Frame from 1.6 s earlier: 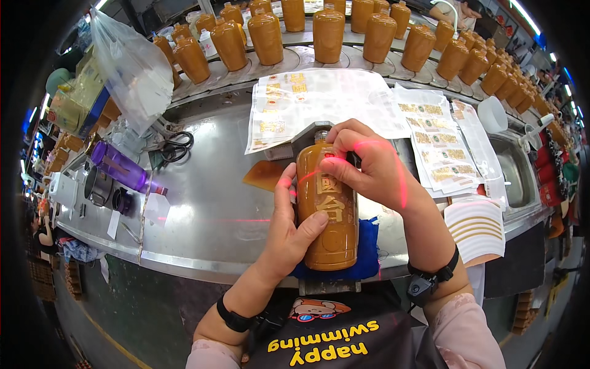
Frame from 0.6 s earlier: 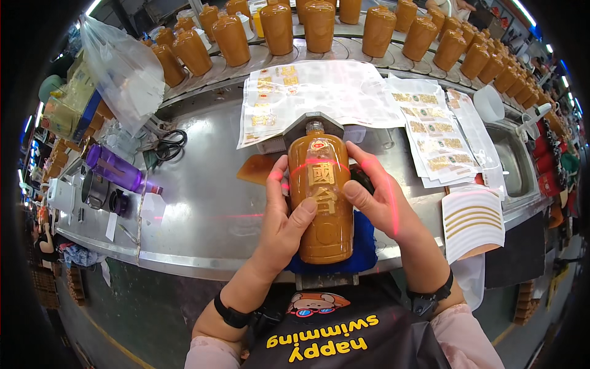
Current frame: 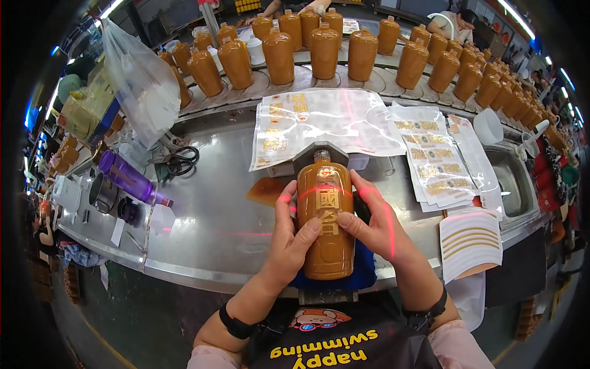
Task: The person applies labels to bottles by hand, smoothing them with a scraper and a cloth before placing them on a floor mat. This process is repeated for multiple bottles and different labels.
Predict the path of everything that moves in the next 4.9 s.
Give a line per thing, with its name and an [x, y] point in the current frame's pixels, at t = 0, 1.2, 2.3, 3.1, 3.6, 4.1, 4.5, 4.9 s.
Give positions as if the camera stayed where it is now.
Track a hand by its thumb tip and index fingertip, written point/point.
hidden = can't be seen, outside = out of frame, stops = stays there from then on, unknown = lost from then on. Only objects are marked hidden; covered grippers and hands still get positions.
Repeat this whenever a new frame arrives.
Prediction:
green plastic scraper: [361, 208] hidden hidden [362, 209] [362, 211] [347, 151] [370, 183] [365, 195]
left hand: [317, 218]/[298, 183] [316, 170]/[307, 161] [314, 165]/[317, 158] [319, 228]/[293, 176] [332, 244]/[336, 194] [331, 238]/[335, 194] [324, 228]/[335, 194] [325, 203]/[338, 179]

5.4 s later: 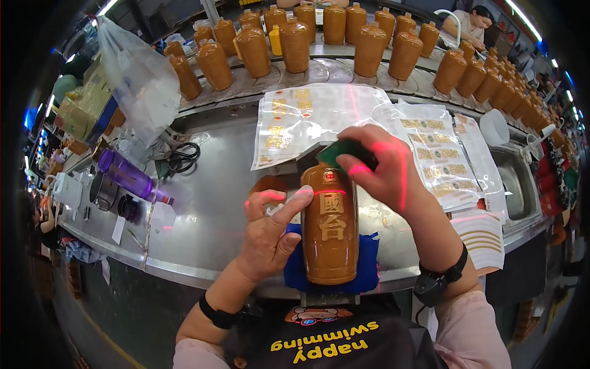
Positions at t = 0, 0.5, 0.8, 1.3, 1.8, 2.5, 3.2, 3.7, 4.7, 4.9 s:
green plastic scraper: [343, 154] [333, 285] [364, 220] [363, 217] [323, 199] [349, 279] [400, 213] hidden hidden hidden
left hand: [306, 239]/[304, 198] [296, 247]/[286, 206] [323, 260]/[322, 211] [342, 288]/[353, 248] [333, 274]/[305, 222] [333, 273]/[302, 222] [333, 236]/[338, 189] [316, 245]/[315, 209] [326, 263]/[319, 224] [326, 273]/[325, 229]
right hand: [346, 172]/[344, 157] [344, 272]/[342, 260] [363, 205]/[358, 198] [366, 204]/[360, 198] [337, 221]/[331, 208] [356, 269]/[348, 258] [406, 202]/[402, 189] [436, 125]/[449, 121] [428, 110]/[430, 109] [428, 134]/[431, 134]

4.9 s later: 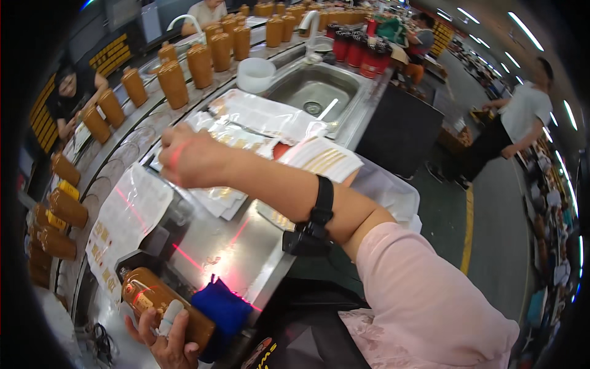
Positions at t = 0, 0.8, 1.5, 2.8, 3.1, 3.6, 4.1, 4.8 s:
brown ceramic bottle with gold characters: [164, 307] [162, 319] [162, 319] [162, 319] [162, 319] [162, 319] [163, 321] [160, 324]
wide gold label with green emblem: hidden [186, 341] [194, 320] [194, 318] [193, 318] [191, 321] stops
left hand: [195, 346]/[176, 315] [195, 355]/[197, 349] [180, 333]/[185, 338] [179, 330]/[182, 338] [179, 330]/[181, 338] [176, 333]/[165, 330] [193, 339]/[158, 321] [230, 343]/[199, 331]
right hand: [166, 173]/[173, 165] [183, 329]/[187, 322] [213, 287]/[221, 285] [213, 286]/[222, 286] [213, 287]/[222, 286] [209, 272]/[201, 263] [207, 324]/[177, 282] [213, 323]/[175, 280]

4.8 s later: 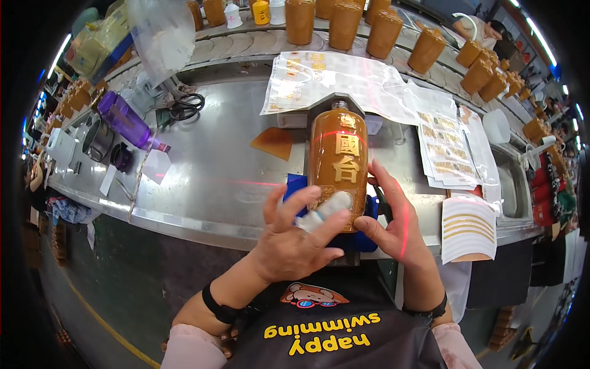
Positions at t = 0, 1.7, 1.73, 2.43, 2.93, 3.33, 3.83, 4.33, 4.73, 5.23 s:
brown ceramic bottle with gold characters: [337, 168] [340, 169] [340, 169] [342, 170] [342, 168] [343, 170] [340, 169] [346, 170] stops
green plastic scraper: hidden hidden hidden hidden hidden hidden [384, 205] [362, 200] [368, 210] [374, 218]
wide gold label with green emblem: [334, 201] [348, 198] [346, 198] [334, 197] [333, 197] [336, 199] [335, 198] [339, 199] [343, 199] [335, 197]
left hand: [341, 251]/[345, 214] [344, 229]/[335, 172] [341, 231]/[329, 173] [336, 233]/[301, 167] [336, 235]/[303, 166] [322, 211]/[302, 154] [329, 187]/[305, 142] unknown
right hand: [354, 223]/[375, 163] [360, 229]/[365, 191] [359, 228]/[364, 190] [362, 221]/[365, 189] [356, 210]/[362, 205] [364, 209]/[370, 206] [362, 204]/[366, 200] [367, 191]/[370, 170] [376, 202]/[374, 188] [379, 207]/[376, 189]

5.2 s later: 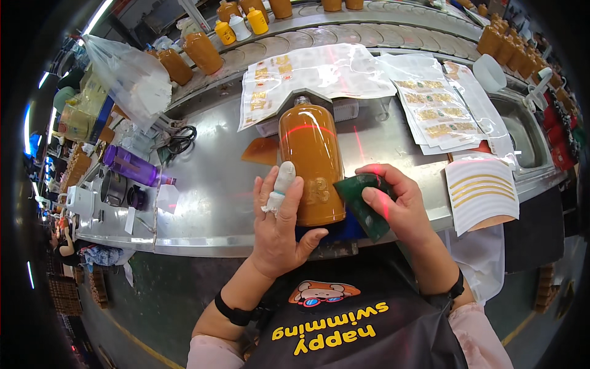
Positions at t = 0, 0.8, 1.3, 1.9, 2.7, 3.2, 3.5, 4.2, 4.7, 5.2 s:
green plastic scraper: [363, 203] [358, 204] [358, 207] [333, 234] [343, 236] [340, 157] [340, 167] [332, 191] [336, 227] [354, 179]
wide gold label with green emblem: [316, 191] [320, 192] [317, 192] [314, 193] [319, 191] [316, 190] [324, 190] [322, 189] [331, 187] [333, 186]
left hand: [326, 230]/[297, 178] [335, 229]/[312, 181] [338, 232]/[322, 190] [320, 221]/[277, 176] [324, 221]/[278, 171] [330, 222]/[283, 167] [333, 224]/[285, 166] [335, 223]/[285, 166] [339, 224]/[286, 167] [338, 219]/[286, 165]
right hand: [365, 192]/[360, 173] [358, 196]/[351, 173] [358, 198]/[352, 178] [339, 218]/[328, 205] [351, 227]/[341, 210] [340, 171]/[341, 157] [335, 171]/[338, 159] [348, 211]/[330, 190] [349, 233]/[330, 217] [350, 203]/[338, 185]

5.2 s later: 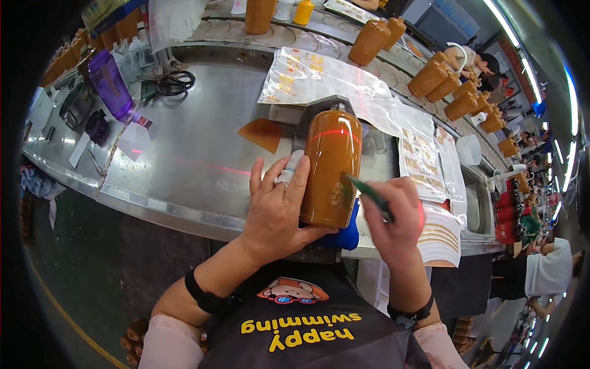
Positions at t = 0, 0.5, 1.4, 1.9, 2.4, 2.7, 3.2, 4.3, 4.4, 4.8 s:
green plastic scraper: [371, 196] [360, 210] [402, 223] hidden hidden hidden hidden hidden hidden hidden
wide gold label with green emblem: [336, 194] [321, 192] [329, 192] [313, 185] [323, 191] [340, 198] [326, 192] stops
thin gold strip decal: hidden hidden hidden hidden hidden [347, 239] [322, 221] [332, 220] stops
left hand: [328, 226]/[303, 158] [316, 230]/[298, 162] [308, 217]/[299, 155] [302, 213]/[284, 159] [303, 218]/[297, 173] [323, 242]/[319, 188] [299, 216]/[291, 212] [309, 210]/[293, 173] stops
right hand: [355, 214]/[358, 195] [372, 195]/[369, 194] [408, 220]/[409, 204] [428, 244]/[430, 237] [419, 242]/[422, 242] [369, 242]/[377, 239] [347, 227]/[352, 224] [360, 226]/[364, 229] [360, 225]/[362, 228] [349, 225]/[353, 224]

